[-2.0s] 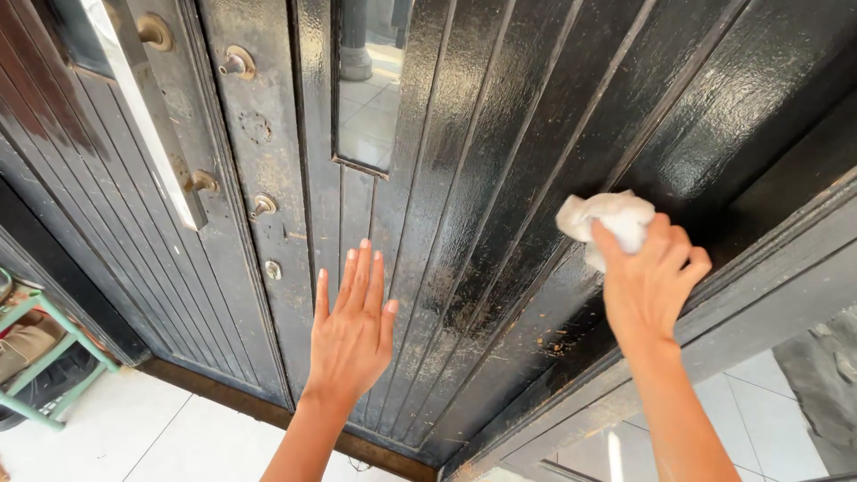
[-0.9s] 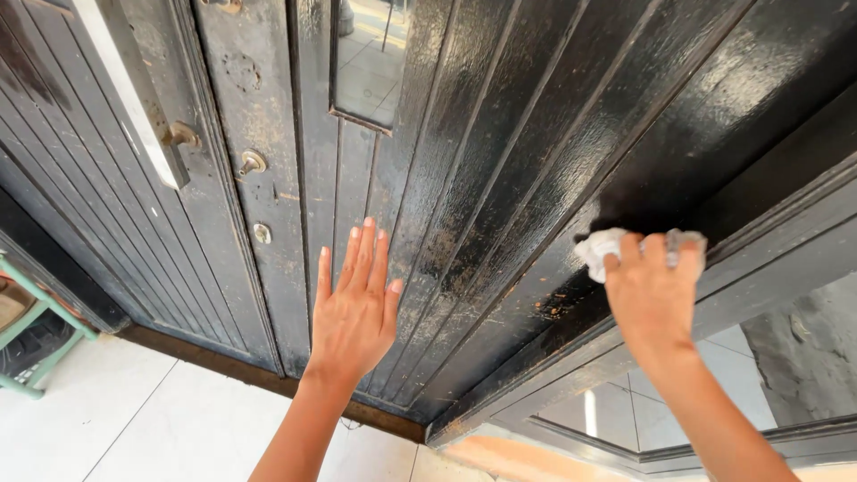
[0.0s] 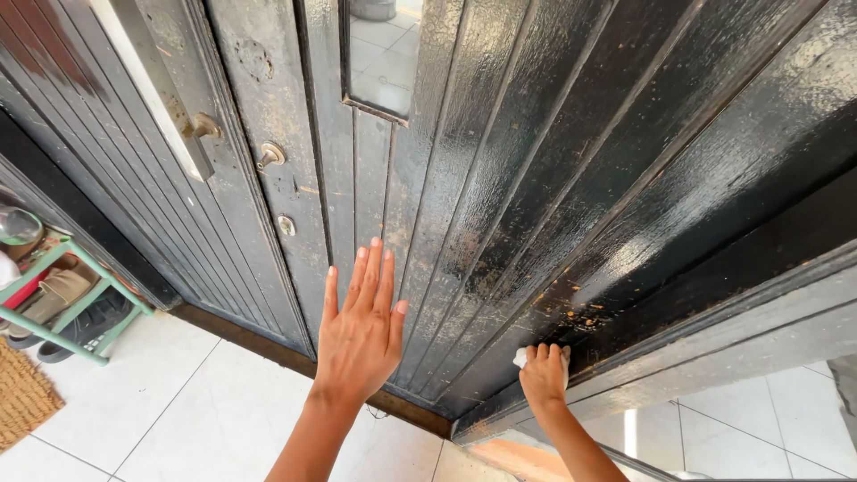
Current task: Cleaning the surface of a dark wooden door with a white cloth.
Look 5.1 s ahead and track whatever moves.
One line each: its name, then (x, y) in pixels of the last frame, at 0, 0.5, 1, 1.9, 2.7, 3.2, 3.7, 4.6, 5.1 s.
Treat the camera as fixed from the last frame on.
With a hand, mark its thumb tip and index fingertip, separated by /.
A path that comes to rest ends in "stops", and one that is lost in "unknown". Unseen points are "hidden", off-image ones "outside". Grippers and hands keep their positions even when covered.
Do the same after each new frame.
white cleaning cloth: (538, 357) (560, 325) (514, 352) (490, 320) (438, 254) (389, 227) (358, 206) outside (326, 164)
left hand: (400, 300)/(386, 251) (403, 302)/(388, 254) (400, 310)/(382, 263) (350, 319)/(326, 270) (318, 312)/(292, 264) (267, 303)/(242, 257) (226, 299)/(198, 250) (189, 288)/(152, 240) (185, 290)/(149, 242)
right hand: (536, 373)/(538, 369) (559, 343)/(558, 341) (519, 364)/(516, 358) (498, 333)/(487, 320) (424, 271)/(427, 259) (391, 241)/(381, 233) (355, 223)/(349, 214) outside (320, 191)/(316, 179)

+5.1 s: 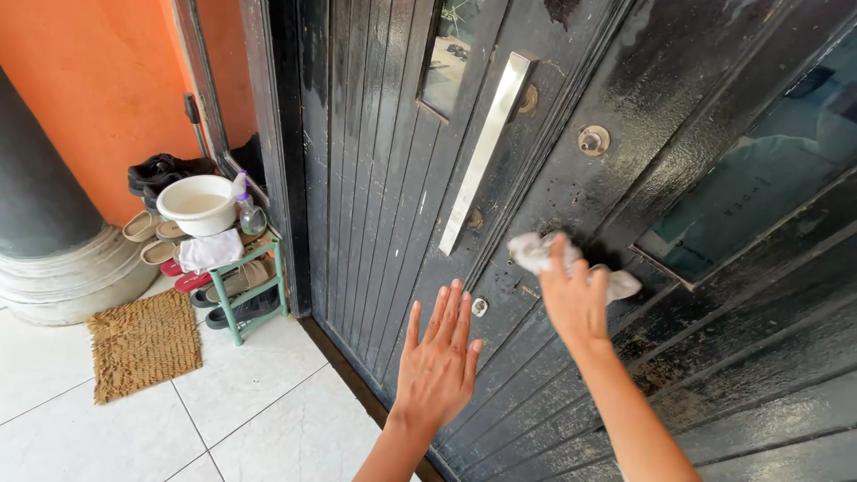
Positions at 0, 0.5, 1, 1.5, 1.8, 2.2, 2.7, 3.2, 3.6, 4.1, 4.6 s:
white cleaning cloth: (568, 264) (608, 165) (554, 256) (569, 262) (590, 275) (724, 360) (566, 340) (717, 382) (845, 427) outside outside
left hand: (476, 340)/(463, 293) (473, 340)/(459, 294) (470, 342)/(458, 296) (470, 341)/(460, 295) (480, 344)/(470, 298) (498, 346)/(490, 298) (514, 354)/(508, 307) (544, 371)/(539, 323) (595, 399)/(589, 346) (643, 440)/(640, 384) (667, 461)/(660, 403)
right hand: (554, 283)/(552, 272) (590, 176)/(594, 176) (548, 266)/(545, 255) (564, 272)/(561, 267) (588, 289)/(586, 282) (717, 367)/(725, 368) (569, 357)/(563, 343) (717, 405)/(746, 388) (850, 447)/outside outside outside

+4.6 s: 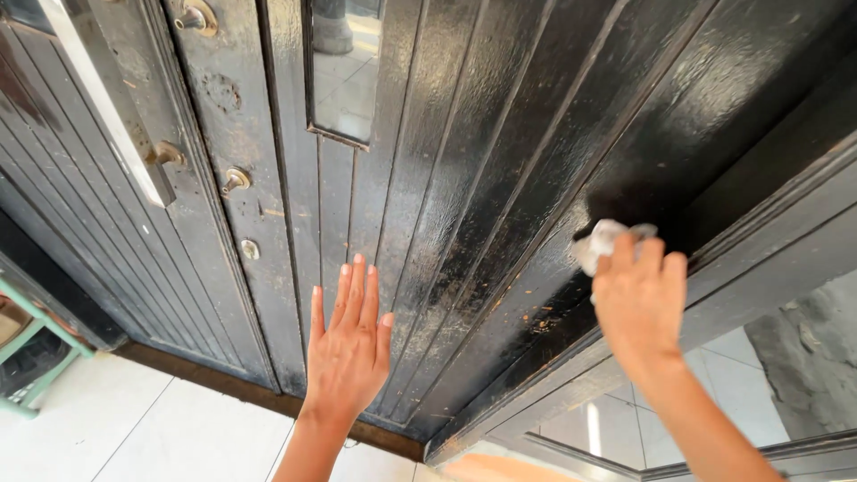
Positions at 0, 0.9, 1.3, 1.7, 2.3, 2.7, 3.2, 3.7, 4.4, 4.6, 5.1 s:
white cleaning cloth: (612, 246) (524, 345) (530, 355) (510, 378) (494, 328) (517, 356) (502, 378) (496, 378) (470, 385) (468, 388) (464, 392)
left hand: (386, 315)/(368, 268) (370, 337)/(354, 294) (383, 339)/(367, 298) (356, 339)/(342, 298) (355, 338)/(341, 297) (357, 339)/(344, 302) (361, 353)/(350, 316) (358, 371)/(348, 334) (345, 394)/(330, 360) (344, 393)/(330, 362) (336, 393)/(324, 361)
right hand: (618, 278)/(620, 263) (533, 364)/(532, 350) (525, 378)/(528, 354) (501, 400)/(503, 395) (502, 345)/(489, 335) (512, 369)/(513, 368) (492, 388)/(496, 385) (487, 389)/(491, 383) (465, 407)/(468, 404) (462, 403)/(466, 399) (462, 417)/(465, 414)

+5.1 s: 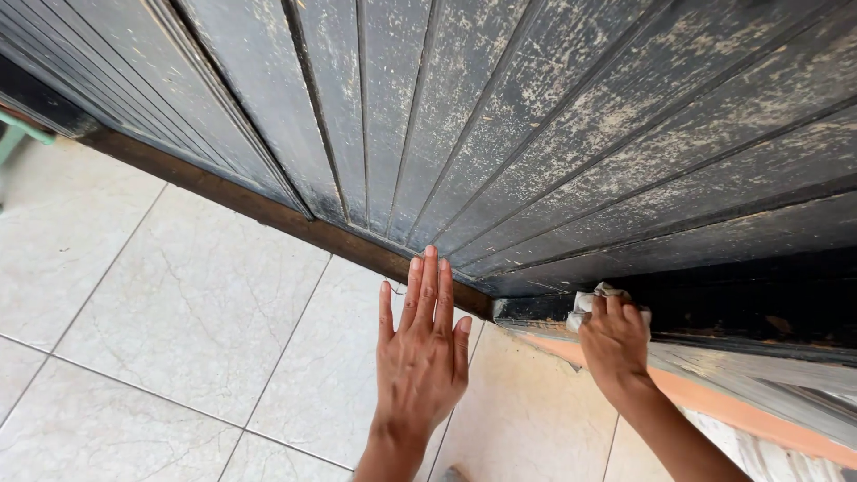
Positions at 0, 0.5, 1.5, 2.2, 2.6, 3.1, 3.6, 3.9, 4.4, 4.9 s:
white cleaning cloth: (603, 305) (572, 310) (528, 312) (547, 307) (571, 310) (588, 307) (653, 299) (714, 295) outside hidden
left hand: (463, 316)/(439, 260) (450, 312)/(431, 265) (446, 306)/(431, 271) (459, 310)/(440, 259) (492, 322)/(471, 251) (546, 322)/(524, 242) (634, 324)/(612, 220) (701, 342)/(680, 211) (847, 335)/(842, 133) (818, 257)/(792, 27)
right hand: (600, 338)/(600, 333) (555, 317)/(560, 308) (518, 321)/(521, 319) (538, 318)/(538, 315) (560, 323)/(559, 319) (577, 318)/(575, 315) (648, 323)/(642, 314) (707, 315)/(698, 311) outside unknown

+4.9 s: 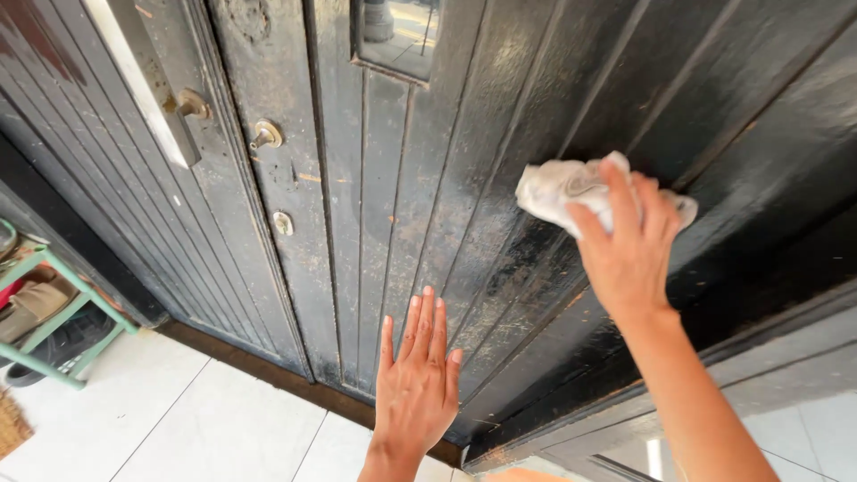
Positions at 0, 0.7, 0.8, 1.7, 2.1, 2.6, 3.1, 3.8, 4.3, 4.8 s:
white cleaning cloth: (592, 195) (505, 329) (516, 318) (476, 323) (546, 191) (433, 321) (471, 186) (404, 285) (377, 215) (322, 248)
left hand: (455, 350)/(436, 300) (435, 367)/(414, 321) (431, 367)/(411, 322) (396, 370)/(375, 328) (386, 365)/(366, 325) (376, 360)/(355, 319) (338, 355)/(319, 315) (303, 364)/(284, 326) (293, 365)/(273, 329) (278, 361)/(257, 326)
right hand: (579, 219)/(573, 203) (517, 338)/(508, 326) (524, 325)/(517, 317) (483, 335)/(475, 323) (545, 226)/(542, 197) (442, 334)/(429, 320) (484, 224)/(501, 196) (403, 300)/(400, 293) (375, 244)/(380, 222) (314, 274)/(310, 251)

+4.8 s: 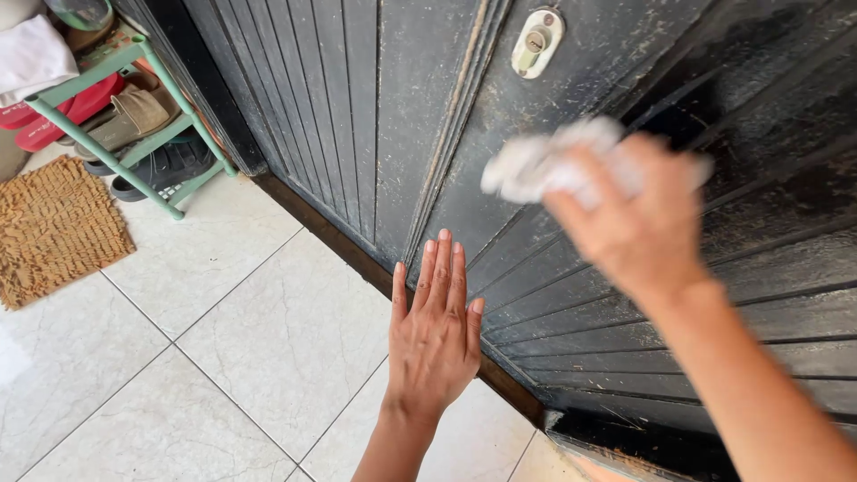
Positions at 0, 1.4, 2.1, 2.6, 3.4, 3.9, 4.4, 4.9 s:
white cleaning cloth: (578, 163) outside outside outside hidden outside outside outside
left hand: (476, 297)/(453, 245) (495, 257)/(465, 188) (492, 255)/(461, 186) (501, 243)/(468, 169) (528, 217)/(489, 126) (535, 217)/(496, 123) (542, 227)/(505, 137) (523, 240)/(491, 159)
right hand: (548, 197)/(562, 163) outside outside outside unknown

